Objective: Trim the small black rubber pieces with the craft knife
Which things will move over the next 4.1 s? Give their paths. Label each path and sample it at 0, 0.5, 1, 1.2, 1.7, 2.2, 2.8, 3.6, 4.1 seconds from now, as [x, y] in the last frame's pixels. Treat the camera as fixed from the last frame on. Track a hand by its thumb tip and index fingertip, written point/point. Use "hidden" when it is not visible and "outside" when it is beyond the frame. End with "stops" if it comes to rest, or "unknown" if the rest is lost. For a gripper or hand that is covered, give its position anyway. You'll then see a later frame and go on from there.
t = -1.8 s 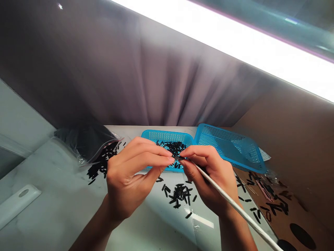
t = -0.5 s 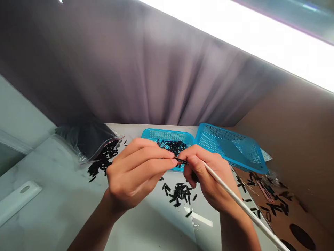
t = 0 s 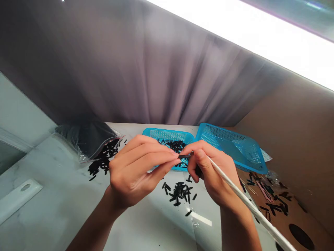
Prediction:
white craft knife: [246, 202] [228, 168] [207, 159] [206, 162] [192, 146] [196, 147] [223, 159] [248, 199] [239, 201]
handful of black rubber pieces: [199, 171] [181, 157] [175, 158] [175, 156] [174, 159] hidden hidden hidden hidden
small black rubber piece: hidden hidden [171, 147] [170, 147] [168, 145] [167, 146] [173, 149] [174, 153] [178, 154]
left hand: [177, 155]/[176, 161] [180, 159]/[179, 159] [164, 149]/[169, 153] [165, 146]/[171, 148] [164, 146]/[167, 145] [163, 147]/[166, 147] [166, 151]/[170, 150] [169, 154]/[173, 153] [166, 154]/[175, 154]
right hand: [193, 146]/[180, 157] [184, 132]/[171, 145] [178, 132]/[166, 145] [180, 132]/[169, 144] [172, 136]/[167, 162] [168, 141]/[167, 156] [175, 145]/[171, 156] [178, 152]/[172, 153] [182, 154]/[177, 150]

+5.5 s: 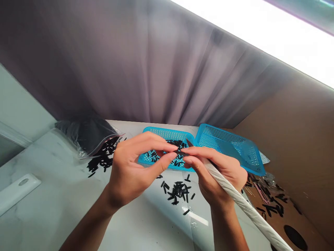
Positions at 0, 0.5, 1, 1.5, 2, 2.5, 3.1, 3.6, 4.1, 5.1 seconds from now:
white craft knife: [241, 201] [244, 200] [242, 202] [229, 184] [233, 205] [236, 204] stops
small black rubber piece: [181, 153] [182, 153] [180, 151] [174, 148] [176, 154] [181, 154] [183, 155] [184, 157] [181, 158] [180, 158]
left hand: [171, 150]/[178, 153] [173, 152]/[177, 155] [172, 150]/[173, 154] [173, 146]/[173, 150] [179, 157]/[176, 149] [175, 152]/[177, 155] [175, 154]/[180, 157] [174, 153]/[176, 164] [172, 152]/[170, 167] [172, 154]/[168, 167]
right hand: [180, 152]/[179, 152] [184, 153]/[179, 155] [183, 152]/[179, 153] [184, 139]/[174, 142] [181, 156]/[173, 151] [182, 157]/[176, 152] [188, 154]/[178, 155] [189, 153]/[178, 160] [186, 151]/[176, 161] [182, 152]/[175, 162]

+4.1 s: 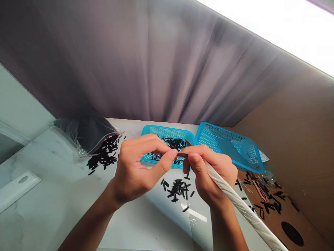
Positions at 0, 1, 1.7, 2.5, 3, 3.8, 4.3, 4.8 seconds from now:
white craft knife: [238, 202] [240, 201] [245, 193] [245, 193] [238, 177] [206, 160] [203, 189] [166, 203]
handful of black rubber pieces: hidden hidden hidden hidden [191, 164] [180, 156] [175, 179] [169, 183]
left hand: [173, 149]/[171, 164] [173, 151]/[169, 164] [174, 157]/[175, 169] [175, 158]/[175, 169] [164, 141]/[166, 150] [181, 161]/[186, 152] [177, 182]/[182, 175] [153, 172]/[158, 169]
right hand: [187, 148]/[176, 159] [183, 149]/[176, 159] [190, 150]/[178, 165] [190, 153]/[180, 164] [190, 138]/[178, 152] [182, 137]/[179, 140] [176, 157]/[172, 161] [157, 174]/[152, 172]

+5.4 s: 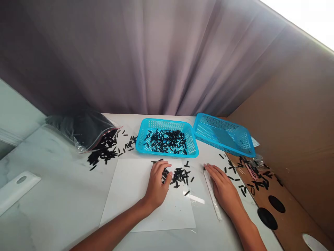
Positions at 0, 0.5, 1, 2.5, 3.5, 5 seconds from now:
handful of black rubber pieces: [165, 174] [165, 174] [165, 174] [168, 166] [177, 179] [207, 139]
left hand: [169, 171]/[172, 168] [167, 168]/[172, 171] [163, 163]/[162, 160] [176, 166]/[175, 160] [171, 169]/[175, 170] [185, 136]/[190, 132]
right hand: [213, 177]/[204, 169] [221, 181]/[219, 197] [194, 170]/[189, 163] [183, 169]/[179, 165] [175, 163]/[176, 167] [197, 124]/[193, 137]

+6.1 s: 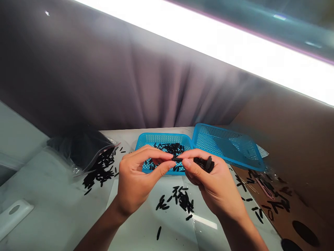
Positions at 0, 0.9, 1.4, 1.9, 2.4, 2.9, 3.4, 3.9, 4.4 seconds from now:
handful of black rubber pieces: [204, 164] [206, 166] [204, 166] [206, 169] [207, 169] [208, 169] [204, 166] outside outside
left hand: [173, 160]/[173, 158] [175, 163]/[175, 163] [175, 164]/[176, 163] [173, 164]/[175, 164] [175, 166]/[175, 167] [175, 167]/[175, 168] [174, 169]/[179, 172] [182, 172]/[188, 174] [189, 176]/[192, 175]
right hand: [182, 158]/[178, 160] [180, 161]/[179, 160] [179, 161]/[175, 162] [181, 165]/[179, 166] [180, 166]/[179, 168] [181, 164]/[178, 164] [180, 163]/[175, 163] [316, 143]/outside [330, 145]/[333, 165]

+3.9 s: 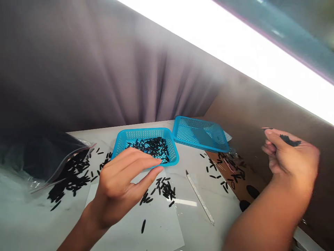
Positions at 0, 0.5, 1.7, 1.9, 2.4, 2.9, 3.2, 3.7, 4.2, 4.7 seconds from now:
handful of black rubber pieces: [290, 142] [286, 150] [164, 154] [166, 154] [169, 156] [173, 156] [173, 156] [173, 156] [173, 157] [173, 159]
small black rubber piece: hidden hidden [146, 151] [148, 153] [149, 153] [149, 155] stops
left hand: [158, 165]/[163, 166] [166, 168]/[168, 167] [138, 152]/[142, 147] [139, 156]/[144, 157] [141, 154]/[142, 154] [146, 157]/[144, 158] [146, 158]/[145, 160] [144, 156]/[143, 157] [145, 159]/[144, 160] [142, 156]/[145, 162]
right hand: [260, 125]/[270, 135] [267, 126]/[270, 140] [144, 154]/[142, 156] [144, 154]/[143, 154] [147, 154]/[145, 154] [151, 153]/[147, 153] [151, 153]/[148, 155] [152, 152]/[148, 159] [151, 152]/[151, 164] [151, 153]/[153, 168]

